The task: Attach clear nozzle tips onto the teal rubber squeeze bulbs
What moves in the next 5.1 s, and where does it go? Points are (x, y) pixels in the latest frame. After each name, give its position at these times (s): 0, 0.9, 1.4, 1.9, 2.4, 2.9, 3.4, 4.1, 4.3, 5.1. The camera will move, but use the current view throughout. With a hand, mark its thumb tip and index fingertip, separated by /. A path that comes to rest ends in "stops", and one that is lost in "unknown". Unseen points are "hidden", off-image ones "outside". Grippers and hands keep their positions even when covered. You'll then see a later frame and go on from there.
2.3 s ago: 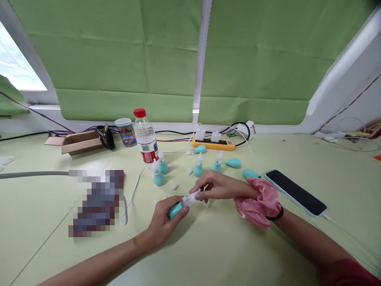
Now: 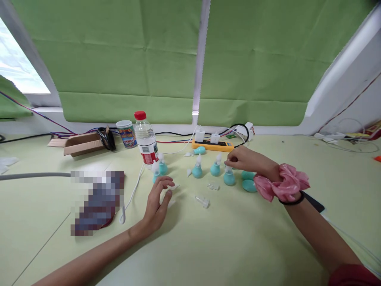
translucent white nozzle tip: (229, 164) (237, 167) stops
clear plastic nozzle connector: (204, 202) (204, 200) (204, 199) (200, 199) (196, 199) (198, 200) (198, 201) (198, 198) (197, 197) (192, 192)
translucent white nozzle tip: hidden (172, 198) (185, 193) stops
left hand: (170, 190)/(174, 188) (173, 202)/(171, 199) (178, 197)/(181, 188) (179, 194)/(182, 195) (179, 195)/(180, 193) (177, 195)/(181, 196) (178, 200)/(183, 202) (182, 203)/(185, 198) (182, 202)/(184, 202) (178, 203)/(183, 204)
right hand: (228, 162)/(238, 169) (198, 218)/(191, 196) (202, 199)/(194, 194) (197, 205)/(188, 195) (191, 199)/(187, 192) (193, 198)/(190, 198) (193, 200)/(189, 197) (195, 200)/(190, 192) (193, 200)/(191, 195) (193, 195)/(190, 188)

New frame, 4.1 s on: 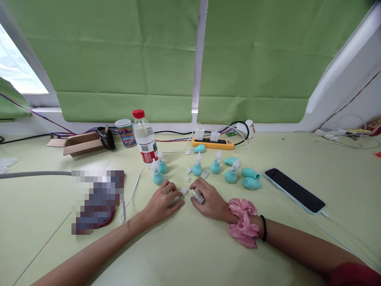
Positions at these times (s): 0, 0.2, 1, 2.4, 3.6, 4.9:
clear plastic nozzle connector: (198, 196) (197, 195) (192, 190) (188, 196) stops
right hand: (195, 198)/(190, 190) (193, 198)/(190, 193) (193, 193)/(190, 186) (192, 200)/(188, 195) stops

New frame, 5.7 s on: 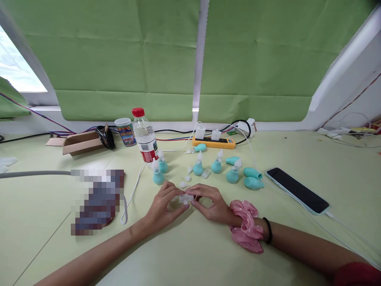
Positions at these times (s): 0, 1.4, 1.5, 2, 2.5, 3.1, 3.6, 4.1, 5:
teal rubber squeeze bulb: (252, 172) (252, 172) (252, 172) (252, 172) (252, 172) (258, 174) (257, 173) (212, 193) (202, 202)
teal rubber squeeze bulb: (253, 183) (253, 183) (253, 183) (253, 183) (253, 183) (252, 183) (256, 193) stops
left hand: (187, 205)/(187, 195) (186, 210)/(188, 203) (186, 211)/(188, 205) (185, 210)/(191, 201) (187, 211)/(190, 201) (186, 208)/(188, 198) (185, 208)/(188, 201) (180, 204)/(184, 196) (184, 208)/(188, 205)
right hand: (193, 203)/(184, 195) (192, 197)/(186, 191) (192, 190)/(186, 183) (211, 147)/(208, 145) (252, 167)/(249, 156) (247, 171)/(248, 166) (250, 171)/(253, 168) (214, 203)/(209, 187) (195, 207)/(192, 199)

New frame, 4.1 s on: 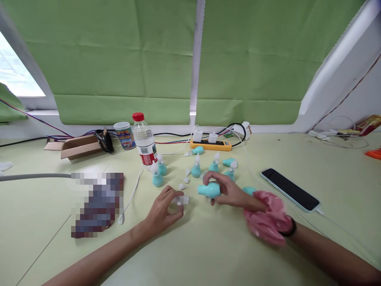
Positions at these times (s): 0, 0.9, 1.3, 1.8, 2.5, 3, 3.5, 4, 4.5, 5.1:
teal rubber squeeze bulb: (210, 190) (200, 202) (201, 202) (201, 205) (198, 211) (202, 195) (202, 196) (202, 199) (203, 201) (170, 190)
clear plastic nozzle connector: (182, 200) (185, 203) (188, 207) (191, 214) (185, 222) (188, 193) (188, 194) (188, 196) (189, 198) (162, 180)
translucent white nozzle tip: (182, 186) (182, 186) (182, 186) (182, 186) (179, 185) (177, 185) (179, 190) (180, 192) (180, 193) (158, 168)
left hand: (180, 205)/(184, 197) (184, 208)/(187, 206) (188, 211)/(188, 209) (189, 216)/(190, 215) (180, 197)/(188, 185) (175, 190)/(182, 180) (179, 190)/(183, 191) (181, 192)/(183, 200) (183, 195)/(187, 202) (163, 172)/(164, 173)
right hand: (212, 202)/(207, 187) (194, 207)/(191, 199) (194, 214)/(191, 206) (198, 223)/(200, 217) (191, 225)/(191, 223) (191, 199)/(192, 202) (190, 201)/(189, 198) (190, 201)/(189, 199) (190, 204)/(189, 202) (190, 207)/(189, 190)

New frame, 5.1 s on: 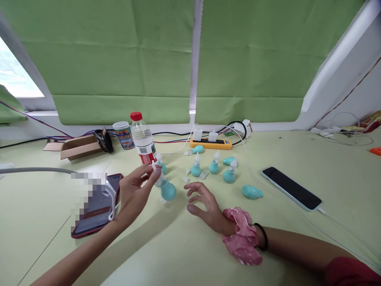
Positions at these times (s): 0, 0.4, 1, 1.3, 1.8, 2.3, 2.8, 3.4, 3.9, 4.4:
teal rubber squeeze bulb: (168, 191) (157, 183) (151, 196) stops
clear plastic nozzle connector: (160, 180) hidden hidden hidden (147, 190) stops
translucent white nozzle tip: (155, 168) hidden hidden hidden (146, 185) stops
clear plastic nozzle connector: (164, 199) (164, 199) (164, 199) (164, 199) (173, 204) (181, 207) stops
left hand: (160, 173)/(162, 173) (157, 172)/(159, 171) (151, 174)/(149, 182) (150, 174)/(151, 173) (169, 201)/(176, 196) (185, 212)/(186, 204) (186, 210)/(188, 206) (185, 209)/(185, 210) stops
right hand: (188, 208)/(187, 190) (191, 200)/(191, 188) (189, 200)/(187, 198) (190, 198)/(188, 198) (191, 202)/(187, 201) (189, 198)/(188, 197) (188, 206)/(184, 204) (188, 207)/(181, 202) (187, 208)/(187, 207) (188, 209)/(183, 206)

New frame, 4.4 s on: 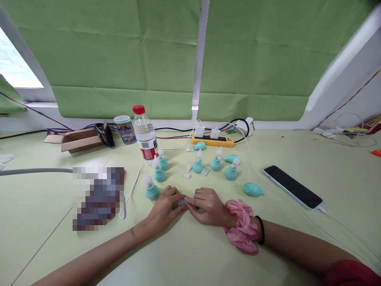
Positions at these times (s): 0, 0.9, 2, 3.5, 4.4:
clear plastic nozzle connector: (182, 202) (182, 202) (184, 202) (181, 196) (180, 193)
left hand: (187, 204)/(186, 206) (187, 204)/(188, 205) (187, 204)/(187, 207) (185, 198)/(187, 195) (182, 197)/(186, 184)
right hand: (190, 204)/(185, 201) (192, 203)/(185, 202) (191, 204)/(183, 201) (195, 205)/(188, 196) (234, 161)/(229, 155)

